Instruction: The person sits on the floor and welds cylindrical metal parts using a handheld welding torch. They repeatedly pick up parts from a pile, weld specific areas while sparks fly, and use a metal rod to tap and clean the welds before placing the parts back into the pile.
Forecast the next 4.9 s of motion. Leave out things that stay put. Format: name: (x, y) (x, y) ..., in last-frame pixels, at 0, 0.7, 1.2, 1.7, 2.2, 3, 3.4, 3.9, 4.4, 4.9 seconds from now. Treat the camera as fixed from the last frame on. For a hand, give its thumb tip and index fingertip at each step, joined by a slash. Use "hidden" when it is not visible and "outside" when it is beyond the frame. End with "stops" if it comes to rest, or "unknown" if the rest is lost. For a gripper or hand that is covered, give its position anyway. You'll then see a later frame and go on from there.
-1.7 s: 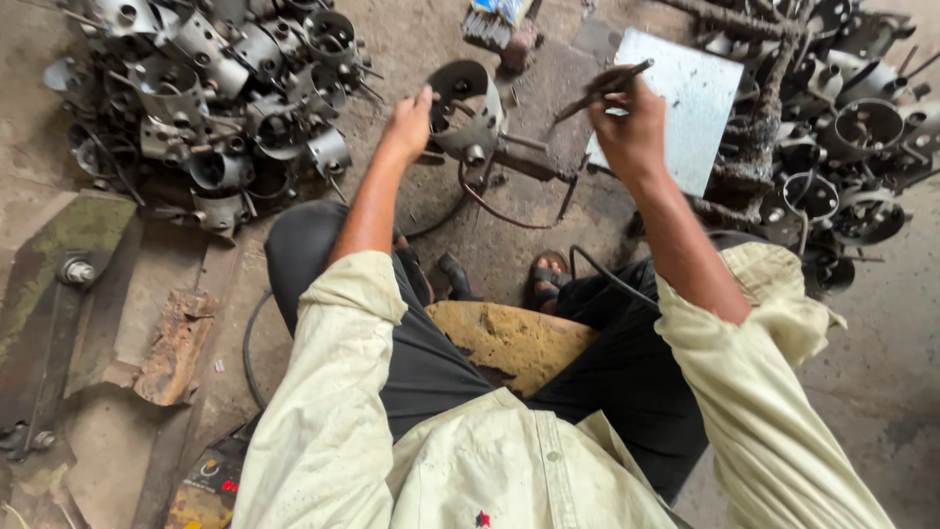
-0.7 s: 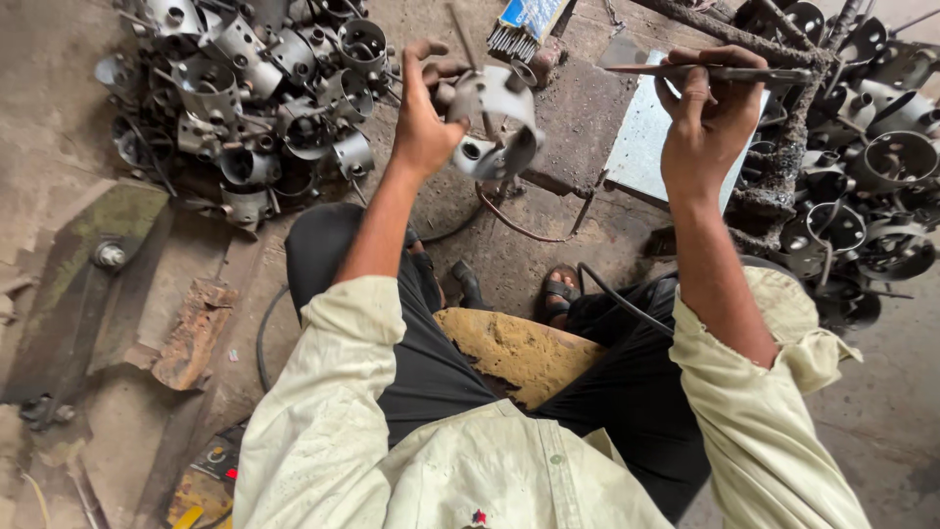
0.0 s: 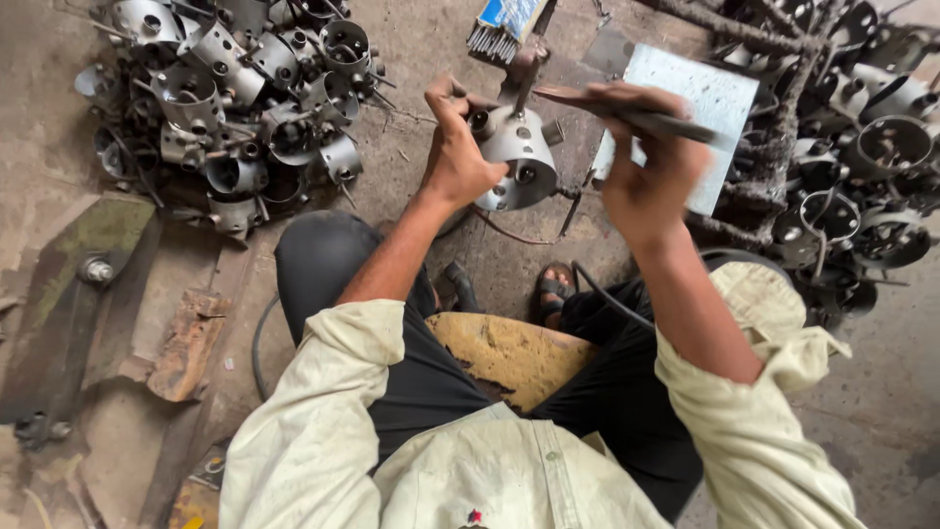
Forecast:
perforated steel cylinder with pins: (514, 157) (518, 152) (515, 147) (472, 114) (464, 122) (465, 98) (462, 96) (468, 94) (475, 96) (476, 95)
flat metal chisel: (632, 115) (620, 119) (750, 79) (704, 117) (692, 144) stops
welding electrode holder with rod: hidden hidden hidden hidden hidden (786, 395) outside (704, 268) (679, 237) (672, 229)
left hand: (505, 149)/(465, 86) (513, 152)/(466, 95) (509, 153)/(459, 100) (438, 109)/(430, 89) (451, 97)/(428, 85) (472, 135)/(417, 64) (469, 126)/(419, 57) (475, 124)/(425, 56) (482, 127)/(426, 56) (484, 119)/(428, 57)
right hand: (610, 110)/(608, 92) (622, 121)/(630, 106) (743, 65)/(750, 54) (699, 148)/(710, 134) (860, 226)/(856, 262) (796, 386)/(782, 384) outside (631, 279)/(756, 248) (607, 251)/(726, 211) (607, 249)/(715, 203)

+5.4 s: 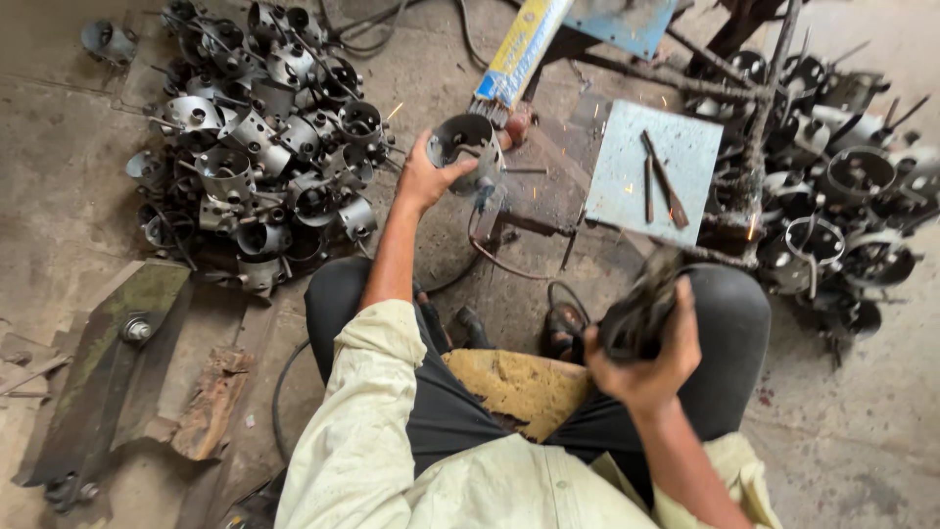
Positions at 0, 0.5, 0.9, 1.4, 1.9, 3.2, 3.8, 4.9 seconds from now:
welding electrode holder with rod: (642, 313) (614, 324) (612, 318) (615, 320) stops
right hand: (595, 322)/(680, 276) (577, 340)/(649, 286) (578, 337)/(646, 283) (582, 337)/(651, 282) (577, 336)/(649, 279) (583, 337)/(659, 284) stops

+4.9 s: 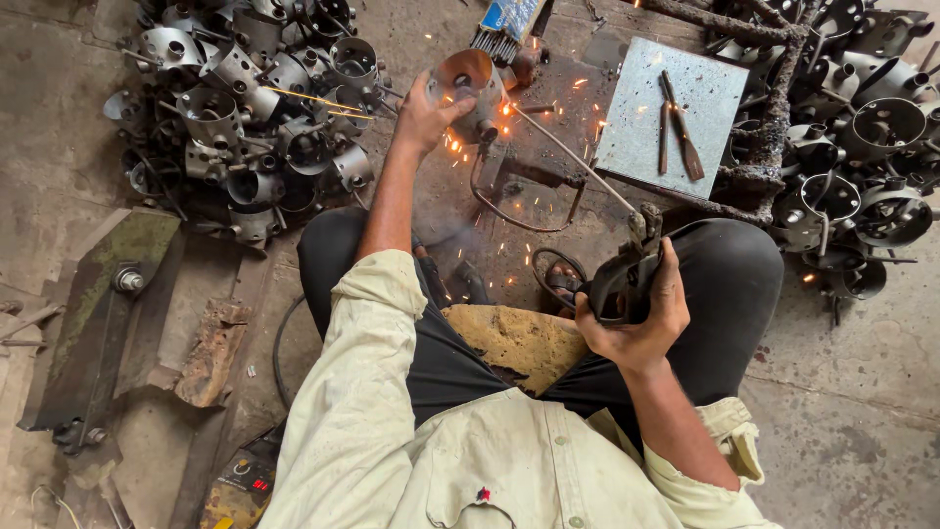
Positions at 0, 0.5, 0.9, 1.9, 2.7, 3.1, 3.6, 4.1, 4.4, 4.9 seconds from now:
perforated steel cylinder with pins: (468, 94) (471, 93) (471, 92) (471, 94) (469, 95) (469, 98) (468, 98) (471, 100) (471, 104) (515, 141)
welding electrode holder with rod: (627, 273) (625, 271) (625, 271) (625, 267) (623, 271) (625, 263) (622, 261) (640, 264) (695, 251) (719, 249)
left hand: (473, 103)/(437, 66) (474, 102)/(426, 66) (475, 102)/(433, 68) (475, 105)/(427, 69) (474, 104)/(425, 72) (472, 107)/(432, 73) (475, 108)/(429, 71) (476, 110)/(428, 74) (481, 113)/(436, 75) (467, 118)/(490, 103)
right hand: (589, 292)/(670, 237) (588, 291)/(664, 233) (584, 290)/(664, 234) (588, 287)/(664, 230) (581, 288)/(669, 232) (584, 281)/(664, 225) (580, 282)/(660, 225) (590, 280)/(680, 228) (628, 267)/(742, 230) (657, 259)/(772, 238)

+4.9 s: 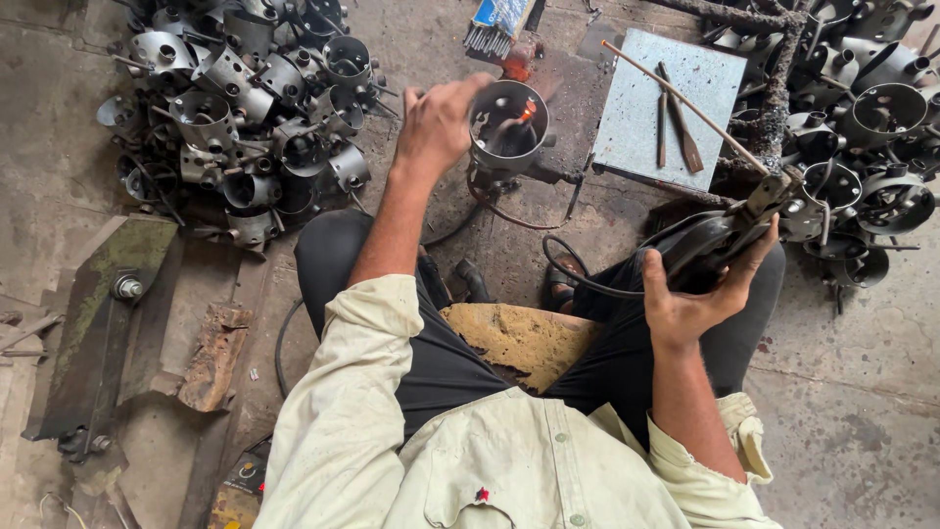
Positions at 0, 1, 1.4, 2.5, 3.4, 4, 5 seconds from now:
perforated steel cylinder with pins: (508, 128) (459, 104) (468, 115) (467, 121) stops
welding electrode holder with rod: (717, 238) (749, 228) (718, 234) (608, 269) (612, 266) (629, 251) (612, 267)
left hand: (458, 105)/(482, 88) (450, 122)/(448, 106) (439, 127)/(445, 116) (451, 131)/(448, 122) stops
right hand: (653, 249)/(773, 226) (672, 251)/(798, 224) (648, 265)/(771, 222) (577, 288)/(641, 239) (578, 291)/(647, 236) (591, 278)/(671, 220) (575, 291)/(647, 237)

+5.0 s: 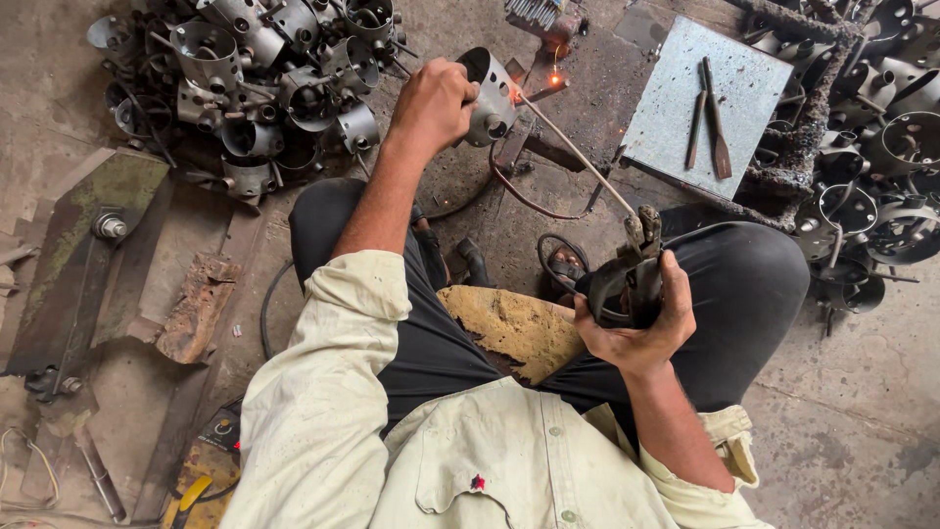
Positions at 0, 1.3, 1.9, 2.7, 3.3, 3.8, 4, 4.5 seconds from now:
right hand: (585, 296)/(672, 254) (593, 298)/(691, 263) (586, 296)/(671, 253) (580, 296)/(668, 248) (588, 297)/(673, 254) stops

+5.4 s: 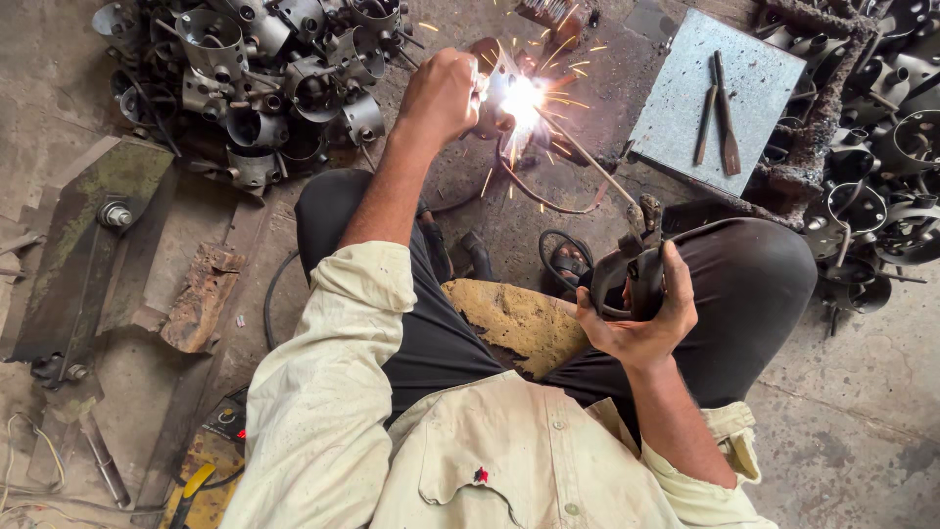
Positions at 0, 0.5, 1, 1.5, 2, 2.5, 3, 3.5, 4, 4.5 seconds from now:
perforated steel cylinder with pins: (493, 88) (493, 89) (492, 88) (493, 89) (492, 90) (494, 89) (492, 87) (504, 77) outside hidden
welding electrode holder with rod: (630, 272) (630, 269) (626, 266) (631, 269) (628, 263) (626, 264) (689, 263) (839, 323) (808, 345) (735, 355)
left hand: (466, 100)/(462, 80) (479, 97)/(481, 89) (478, 96)/(476, 86) (474, 99)/(470, 86) (475, 95)/(479, 92) (478, 92)/(470, 86) (475, 94)/(473, 80) (488, 85)/(489, 65) (302, 21)/outside outside
right hand: (581, 292)/(672, 245) (586, 288)/(674, 244) (578, 287)/(665, 240) (587, 285)/(682, 246) (585, 281)/(670, 235) (579, 284)/(667, 235) (635, 273)/(755, 272) (909, 362)/(845, 308) (831, 346)/(798, 319) (744, 333)/(745, 319)

